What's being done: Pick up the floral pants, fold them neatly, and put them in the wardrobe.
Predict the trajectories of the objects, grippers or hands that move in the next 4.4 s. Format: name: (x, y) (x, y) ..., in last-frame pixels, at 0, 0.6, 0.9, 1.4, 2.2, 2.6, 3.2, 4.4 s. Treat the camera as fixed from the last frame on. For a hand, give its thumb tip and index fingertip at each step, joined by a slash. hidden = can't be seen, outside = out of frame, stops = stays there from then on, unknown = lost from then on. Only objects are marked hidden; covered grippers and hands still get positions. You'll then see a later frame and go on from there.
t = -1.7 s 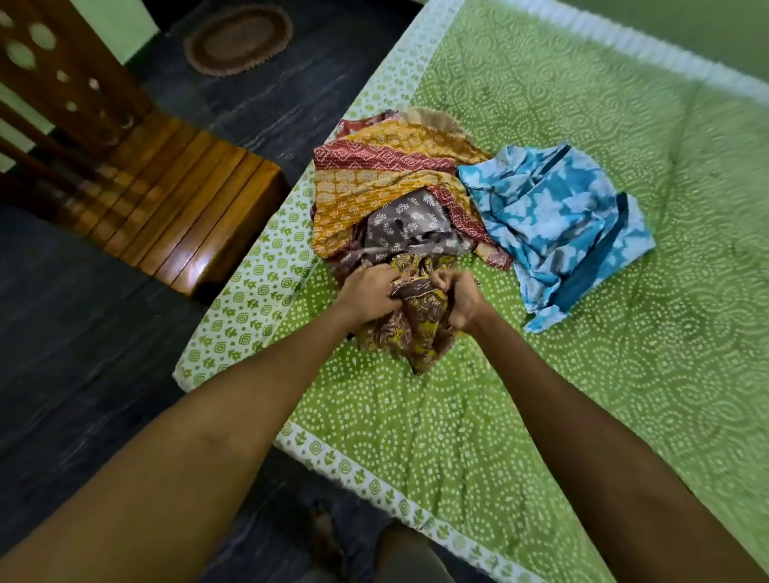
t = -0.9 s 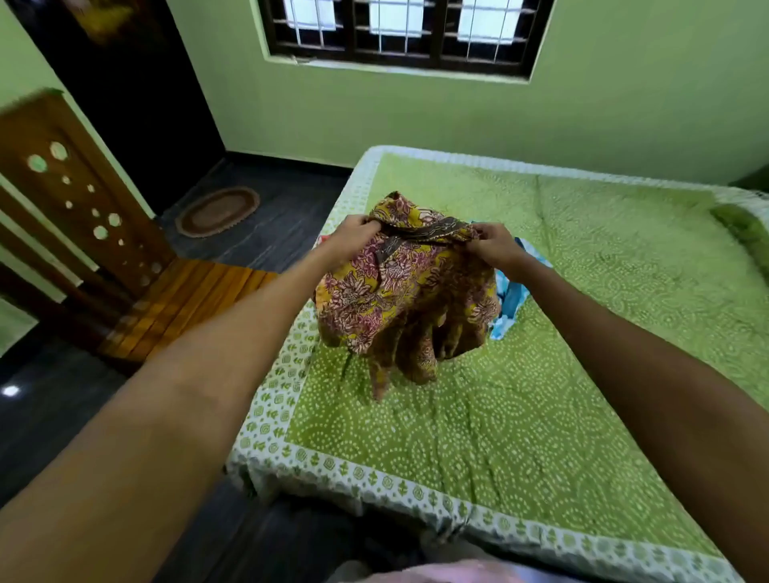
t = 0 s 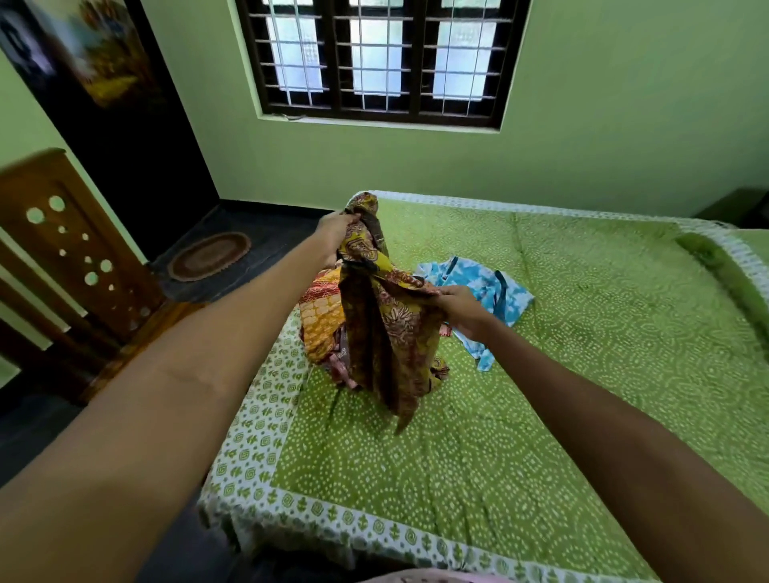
yellow and maroon floral pants: (387, 315) (409, 335) (412, 339) (425, 347) (433, 375) (421, 304) (430, 321) (420, 334)
left hand: (359, 217)/(362, 220) (399, 280)/(394, 285) (408, 271)/(408, 270) (416, 272)/(437, 287) (311, 263)/(323, 273) (278, 201)/(306, 191) (365, 226)/(368, 229) (390, 244)/(419, 247)
right hand: (421, 305)/(419, 305) (415, 237)/(403, 239) (433, 232)/(423, 239) (439, 239)/(426, 247) (545, 283)/(555, 283) (587, 231)/(576, 227) (509, 233)/(508, 249) (481, 292)/(465, 320)

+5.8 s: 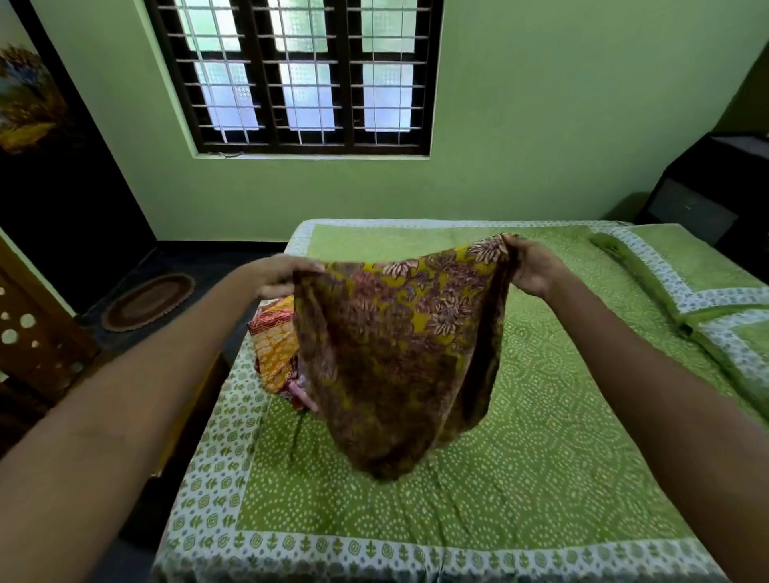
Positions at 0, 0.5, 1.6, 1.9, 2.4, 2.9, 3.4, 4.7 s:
yellow and maroon floral pants: (396, 349) (402, 349) (405, 364) (405, 365) (398, 364) (400, 360) (397, 353) (412, 356)
left hand: (323, 271)/(330, 276) (312, 247)/(320, 256) (288, 271)/(287, 261) (281, 293)/(294, 269) (283, 266)/(278, 261) (274, 261)/(280, 255) (274, 254)/(277, 264) (412, 243)/(412, 247)
right hand: (493, 239)/(489, 244) (521, 249)/(518, 253) (529, 273)/(526, 270) (537, 290)/(526, 266) (525, 303)/(520, 290) (521, 274)/(523, 270) (499, 286)/(496, 282) (451, 297)/(439, 268)

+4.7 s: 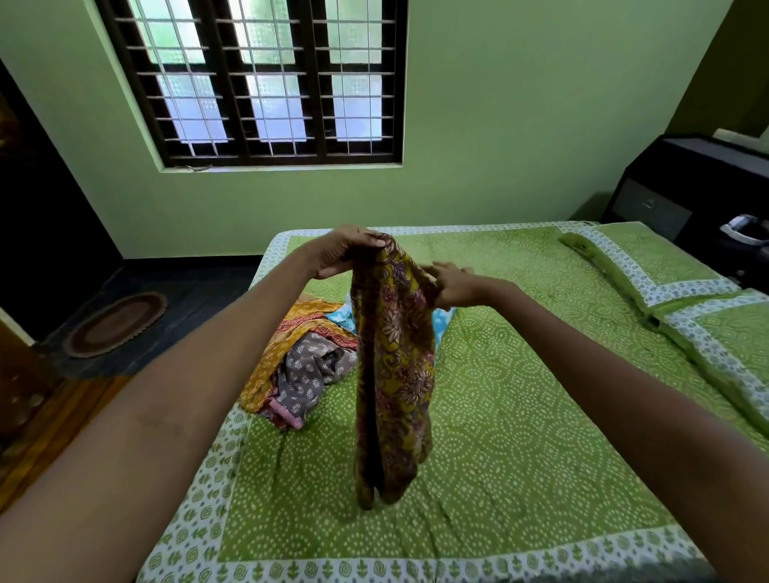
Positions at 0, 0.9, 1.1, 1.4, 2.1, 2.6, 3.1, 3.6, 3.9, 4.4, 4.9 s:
yellow and maroon floral pants: (393, 367) (403, 352) (428, 372) (465, 384) (586, 328) (647, 265) (627, 312) (583, 392) (582, 399) (578, 407) (569, 410)
left hand: (387, 253)/(387, 257) (360, 269)/(356, 265) (383, 278)/(382, 270) (424, 287)/(423, 277) (566, 244)/(562, 238) (626, 203)/(619, 198) (581, 320)/(577, 319) (519, 436)/(519, 435) (527, 452)/(516, 449) (561, 455)/(553, 432) (557, 472)/(550, 438)
right hand: (429, 305)/(415, 276) (484, 269)/(491, 271) (516, 278)/(512, 275) (562, 298)/(566, 291) (682, 257)/(689, 260) (742, 223)/(743, 231) (678, 363)/(675, 369) (609, 517)/(610, 509) (600, 500)/(598, 508) (564, 464)/(575, 454) (579, 454)/(600, 447)

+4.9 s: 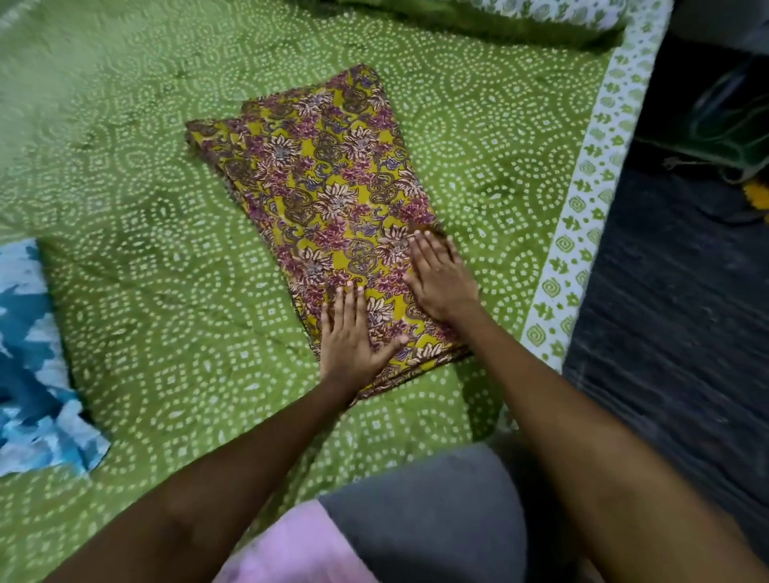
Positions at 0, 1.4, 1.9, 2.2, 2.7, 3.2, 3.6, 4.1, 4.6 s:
yellow and maroon floral pants: (342, 228) (347, 230) (349, 230) (342, 229) (341, 229) (315, 226) (331, 227) (314, 229) (313, 235)
left hand: (408, 335)/(359, 290) (257, 209)/(278, 220) (230, 209)/(247, 216) (210, 217)/(232, 219) (166, 240)/(171, 243) (128, 257)/(148, 257) (97, 297)/(71, 291) (98, 334)/(59, 315) (91, 295)/(91, 295)
right hand: (405, 272)/(416, 235) (320, 273)/(335, 243) (321, 264)/(340, 244) (291, 284)/(301, 266) (301, 281)/(303, 260) (235, 268)/(241, 249) (216, 263)/(222, 250) (248, 291)/(250, 277) (177, 323)/(193, 327)

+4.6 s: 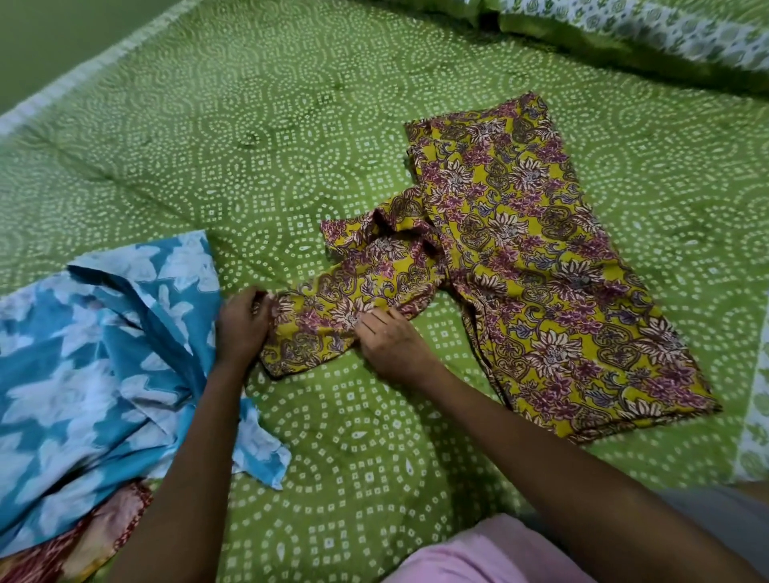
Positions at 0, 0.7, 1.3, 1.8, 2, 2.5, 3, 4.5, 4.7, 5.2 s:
yellow and maroon floral pants: (507, 262) (506, 258) (506, 262) (507, 272) (504, 274) (499, 276) (498, 277) (505, 272) (515, 277) (524, 283)
left hand: (266, 297)/(261, 296) (360, 241)/(345, 236) (309, 323)/(292, 303) (275, 314)/(269, 306) (269, 313)/(266, 314) (259, 318)/(251, 300) (261, 311)/(255, 297) (551, 461)/(530, 415) (548, 451)/(530, 428) (546, 442)/(544, 423)
right hand: (362, 337)/(367, 342) (431, 264)/(433, 250) (431, 283)/(426, 279) (327, 378)/(334, 358) (304, 383)/(309, 380) (292, 369)/(299, 366) (313, 332)/(311, 329) (678, 415)/(660, 376) (700, 404)/(693, 382) (690, 404)/(695, 388)

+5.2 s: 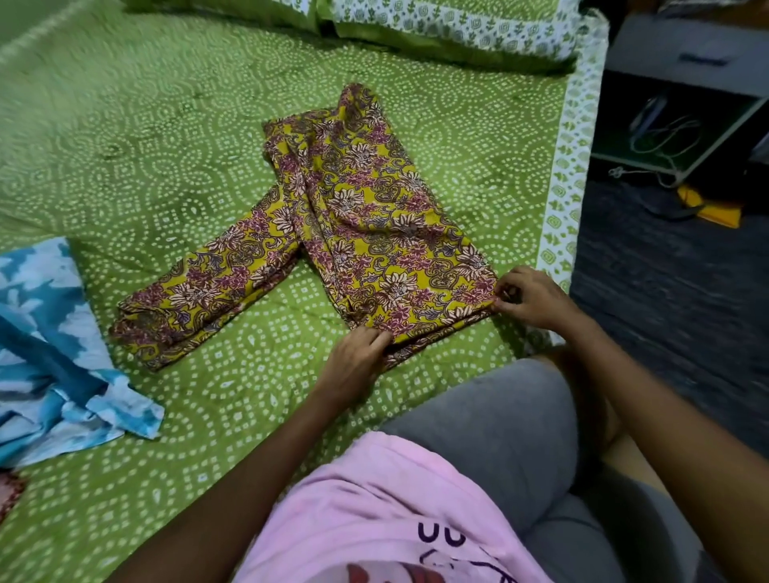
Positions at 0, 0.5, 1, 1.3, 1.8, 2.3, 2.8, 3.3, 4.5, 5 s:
left hand: (382, 353)/(383, 340) (395, 379)/(380, 369) (409, 380)/(405, 376) (411, 288)/(406, 269) (375, 245)/(347, 220) (336, 184)/(308, 163) (267, 145)/(252, 159) (272, 128)/(263, 123) (283, 152)/(278, 159) (278, 156)/(271, 159)
right hand: (494, 305)/(499, 293) (517, 301)/(510, 295) (519, 313)/(519, 316) (462, 278)/(452, 261) (379, 241)/(392, 212) (349, 226)/(363, 198) (347, 200)/(360, 185) (347, 200)/(360, 185) (312, 226)/(323, 224) (321, 229)/(329, 233)

